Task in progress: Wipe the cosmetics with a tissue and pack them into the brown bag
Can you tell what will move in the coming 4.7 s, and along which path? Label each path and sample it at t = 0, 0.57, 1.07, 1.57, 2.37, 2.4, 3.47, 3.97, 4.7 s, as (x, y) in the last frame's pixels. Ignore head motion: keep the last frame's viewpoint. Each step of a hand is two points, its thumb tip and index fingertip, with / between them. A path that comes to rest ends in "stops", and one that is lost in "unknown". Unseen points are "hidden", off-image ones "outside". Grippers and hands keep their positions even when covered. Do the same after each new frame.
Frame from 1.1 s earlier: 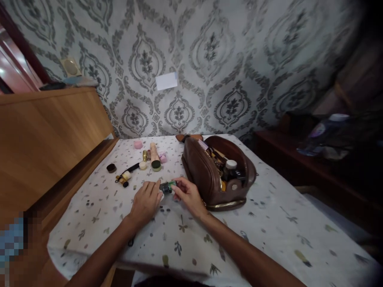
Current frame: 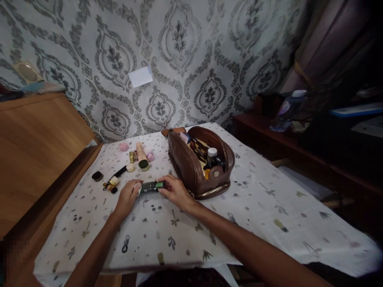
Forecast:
green cosmetic tube: (150, 187) (152, 186) (151, 186) (145, 185) (146, 178) (145, 179) (146, 188) (152, 187) (157, 189)
white tissue: (139, 191) (141, 185) (143, 181) (144, 185) (146, 193) (146, 193) (130, 193) (144, 192) (151, 182)
left hand: (139, 184)/(143, 183) (156, 186)/(160, 183) (141, 175)/(144, 174) unknown
right hand: (160, 190)/(157, 184) (158, 190)/(162, 193) (154, 187)/(161, 194) (151, 189)/(156, 198) (151, 187)/(155, 195) (151, 188)/(155, 195) (155, 186)/(157, 181) (152, 189)/(155, 178) (154, 196)/(156, 191)

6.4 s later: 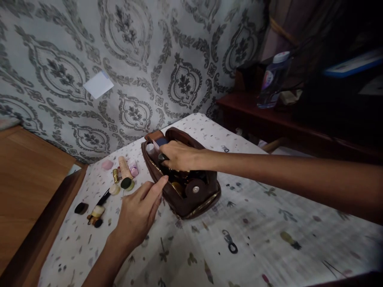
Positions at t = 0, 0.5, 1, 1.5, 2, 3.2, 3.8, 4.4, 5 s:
black cosmetic tube: (104, 199) (104, 199) (104, 199) (108, 192) (108, 201) (132, 221) (135, 217) (135, 218) (124, 227)
white tissue: hidden hidden (135, 210) (116, 204) (97, 198) (112, 223) (121, 225) (135, 222) (128, 223)
left hand: (159, 193)/(166, 177) (154, 197)/(161, 179) (133, 216)/(139, 207) (104, 199)/(106, 195) (101, 191)/(106, 188) (109, 202)/(119, 206) (113, 207)/(129, 201) (137, 225)/(134, 219) (132, 219)/(139, 211)
right hand: (165, 163)/(165, 159) (166, 160)/(166, 157) (139, 239)/(139, 246) (126, 243)/(122, 246) (124, 224)/(125, 214) (128, 233)/(127, 219) (131, 228)/(131, 212) (135, 220)/(134, 214) (144, 224)/(144, 225)

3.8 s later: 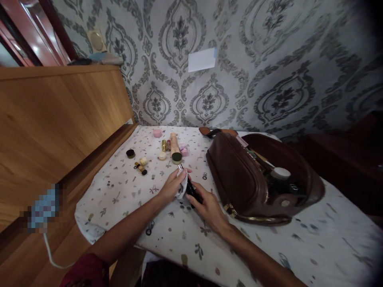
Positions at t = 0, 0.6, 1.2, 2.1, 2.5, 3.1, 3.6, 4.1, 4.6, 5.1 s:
black cosmetic tube: (191, 187) (185, 188) (170, 189) (176, 189) (176, 189) (174, 187) (169, 190) (175, 191) (177, 194) (172, 192)
white tissue: (182, 187) (185, 191) (177, 188) (165, 183) (163, 182) (159, 181) (185, 196) (161, 186) (171, 192) (159, 187)
left hand: (187, 169)/(190, 172) (189, 195)/(182, 188) (188, 187)/(193, 185) (167, 182)/(165, 175) (165, 192)/(171, 188) (157, 181)/(163, 178) (177, 194)/(185, 192) (159, 183)/(164, 182) (167, 189)/(174, 185) (156, 184)/(162, 180)
right hand: (187, 194)/(185, 181) (191, 190)/(187, 185) (189, 197)/(188, 198) (188, 197)/(187, 197) (189, 197)/(188, 198) (188, 198)/(187, 199) (188, 199)/(187, 200) (187, 198)/(186, 198) (188, 198)/(188, 199) (187, 201)/(187, 200)

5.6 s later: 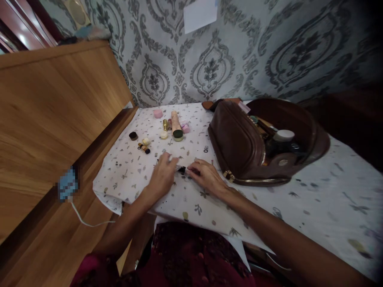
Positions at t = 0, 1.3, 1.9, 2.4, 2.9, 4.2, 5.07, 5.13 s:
black cosmetic tube: (180, 169) (173, 170) (175, 171) (164, 170) (172, 174) (187, 171) (246, 155) (251, 152)
white tissue: (177, 167) (161, 170) (169, 170) (182, 171) (161, 176) (182, 178) (208, 165) (211, 164)
left hand: (170, 166)/(177, 161) (156, 171)/(163, 166) (165, 170)/(171, 167) (176, 171)/(183, 165) (160, 178)/(164, 171) (182, 168)/(184, 153) (203, 144)/(202, 141) (206, 143)/(204, 140)

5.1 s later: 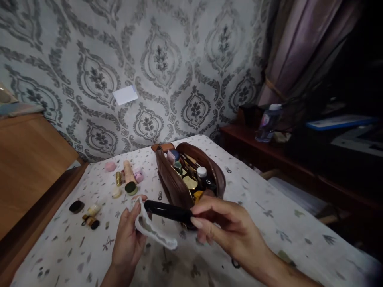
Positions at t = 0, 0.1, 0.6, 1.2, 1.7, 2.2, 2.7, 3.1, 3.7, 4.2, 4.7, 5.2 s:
black cosmetic tube: (169, 211) (173, 207) (189, 174) (182, 144) (184, 144) (189, 143) (188, 131) (182, 141) (169, 158) (169, 160) hidden hidden
white tissue: (150, 229) (152, 226) (150, 205) (165, 182) (172, 173) (159, 159) (165, 164) (162, 167) (159, 171) (159, 177) (158, 179) (159, 182)
left hand: (140, 204)/(140, 199) (143, 202)/(143, 198) (164, 187)/(162, 189) (162, 158)/(157, 164) (160, 165)/(160, 155) (146, 162)/(162, 152) (156, 178)/(175, 169) (157, 178)/(171, 171) (155, 180)/(170, 172) stops
right hand: (192, 217)/(193, 217) (197, 209)/(197, 211) (213, 159)/(207, 164) (205, 127)/(208, 135) (197, 130)/(205, 129) (191, 127)/(202, 128) (189, 122)/(197, 124) (185, 130)/(186, 136) (175, 155)/(173, 159) (172, 159)/(173, 160) (172, 161)/(172, 164) (171, 159)/(173, 164)

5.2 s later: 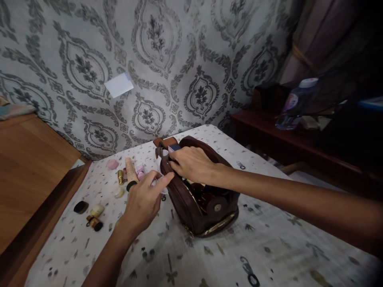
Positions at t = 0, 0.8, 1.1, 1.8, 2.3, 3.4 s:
white tissue: (158, 187) (158, 186) (155, 198) (150, 218) (147, 217) (125, 192)
left hand: (154, 186)/(171, 174) (154, 190)/(174, 173) (150, 195)/(165, 173) (139, 226)/(150, 218) (139, 225)/(150, 217) (115, 190)/(122, 183)
right hand: (171, 159)/(175, 164) (177, 151)/(173, 154) (187, 152)/(177, 153) (212, 224)/(200, 217) (214, 226)/(195, 217) (149, 250)/(146, 264)

